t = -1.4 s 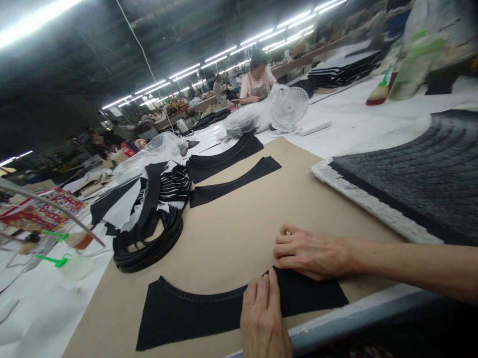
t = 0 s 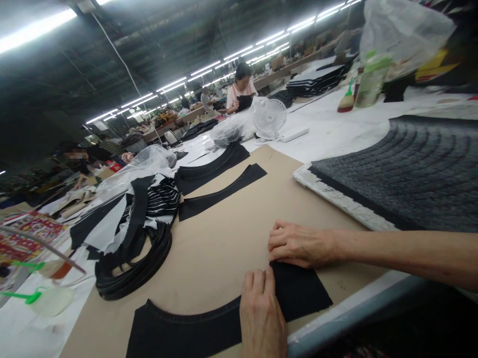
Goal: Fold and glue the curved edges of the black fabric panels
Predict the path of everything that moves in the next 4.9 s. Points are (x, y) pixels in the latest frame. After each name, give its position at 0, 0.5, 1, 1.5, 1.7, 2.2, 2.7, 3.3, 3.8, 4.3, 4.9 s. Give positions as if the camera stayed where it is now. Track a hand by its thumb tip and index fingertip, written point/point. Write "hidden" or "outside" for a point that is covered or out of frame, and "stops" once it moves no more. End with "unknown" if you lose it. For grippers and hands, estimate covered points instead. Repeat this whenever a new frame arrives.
black curved fabric panel: (232, 326) (234, 322) (236, 322) (237, 321) (237, 320) (238, 315) (240, 310) stops
left hand: (262, 291)/(271, 266) (267, 286)/(273, 262) (268, 293)/(272, 262) (269, 287)/(274, 257) (270, 285)/(275, 258) (267, 276)/(279, 255) (273, 268)/(285, 253) (273, 269)/(285, 250) (278, 252)/(289, 248) (276, 262)/(288, 243) (283, 265)/(290, 245)
right hand: (279, 260)/(277, 266) (280, 256)/(278, 264) (288, 259)/(280, 264) (288, 251)/(279, 255) (288, 249)/(280, 255) (289, 249)/(283, 254) (291, 249)/(287, 251) (294, 248)/(288, 249) (306, 250)/(297, 253) (310, 254)/(297, 255) (311, 254)/(298, 255)

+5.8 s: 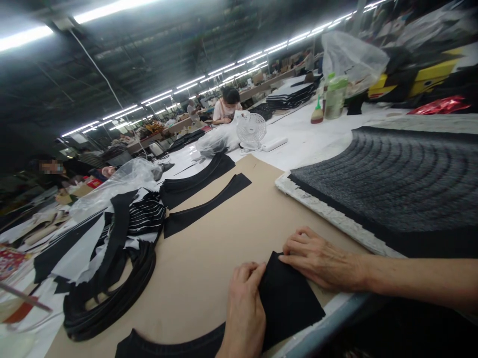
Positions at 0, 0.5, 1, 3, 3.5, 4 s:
black curved fabric panel: (217, 342) (220, 343) outside (203, 239) (200, 208) (204, 204)
left hand: (253, 279)/(267, 263) (262, 293)/(270, 269) (235, 308)/(244, 284) (144, 265)/(141, 268) (166, 226)/(164, 217) (181, 227)/(181, 222)
right hand: (294, 263)/(282, 265) (287, 277)/(270, 275) (279, 267)/(260, 267) (253, 200)/(251, 204) (232, 177)/(232, 174) (239, 191)/(240, 190)

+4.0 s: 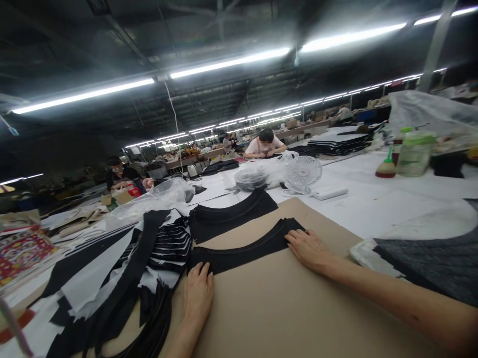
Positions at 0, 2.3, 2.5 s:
black curved fabric panel: (246, 255) (257, 243) (257, 243)
left hand: (207, 274)/(207, 265) outside unknown

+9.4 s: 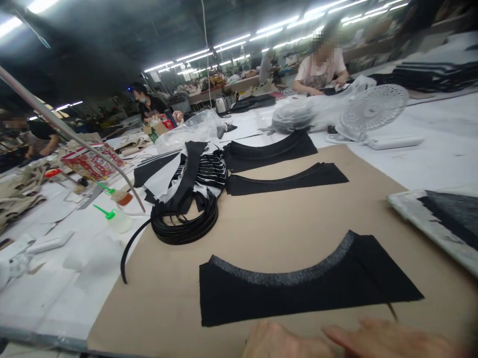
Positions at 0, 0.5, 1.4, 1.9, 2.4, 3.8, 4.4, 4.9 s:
thin black strip: hidden (304, 318) (296, 284) (295, 282) (294, 282) (298, 277) stops

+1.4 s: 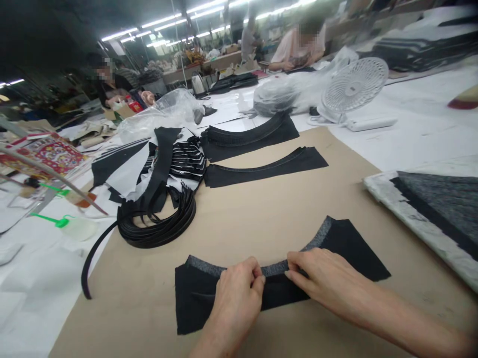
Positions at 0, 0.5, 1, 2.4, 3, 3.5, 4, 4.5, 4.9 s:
black curved fabric panel: (276, 288) (276, 289) (275, 289) (288, 289) (290, 278) (289, 272) (273, 277) (290, 266) (289, 264)
thin black strip: (275, 277) (273, 275) (273, 275) (277, 270) (278, 270) (278, 270) (282, 269) (298, 262) (297, 261)
left hand: (259, 278)/(262, 284) (256, 274)/(259, 277) (256, 273)/(259, 277) (267, 289)/(285, 276) (270, 290)/(285, 272) (270, 288)/(288, 272) (295, 285)/(307, 263) (298, 277)/(306, 260) (297, 277)/(306, 260)
right hand: (291, 267)/(297, 279) (288, 265)/(294, 276) (288, 263)/(292, 275) (289, 264)/(290, 267) (319, 254)/(320, 256) (317, 253)/(321, 259) (315, 253)/(320, 246) (337, 232)/(342, 235) (336, 230)/(346, 236)

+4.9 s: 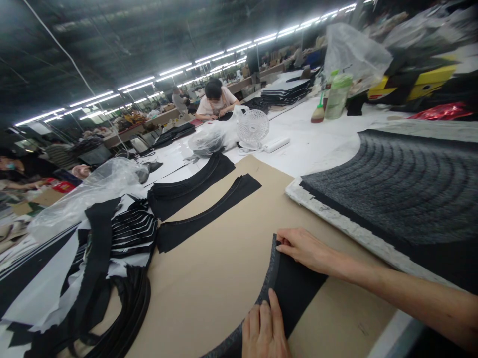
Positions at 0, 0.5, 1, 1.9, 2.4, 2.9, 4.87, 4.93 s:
black curved fabric panel: (258, 306) (251, 316) (238, 357) outside outside outside (244, 352) (245, 351)
thin black strip: (261, 299) (257, 304) (242, 333) (222, 357) (224, 356) (228, 349) (237, 336) (238, 335)
left hand: (269, 318)/(270, 292) (269, 319)/(271, 291) (273, 320)/(271, 287) outside outside outside outside outside
right hand: (280, 247)/(287, 250) (280, 246)/(277, 241) (286, 256)/(274, 250) (243, 355)/(217, 357) outside (243, 352)/outside outside outside

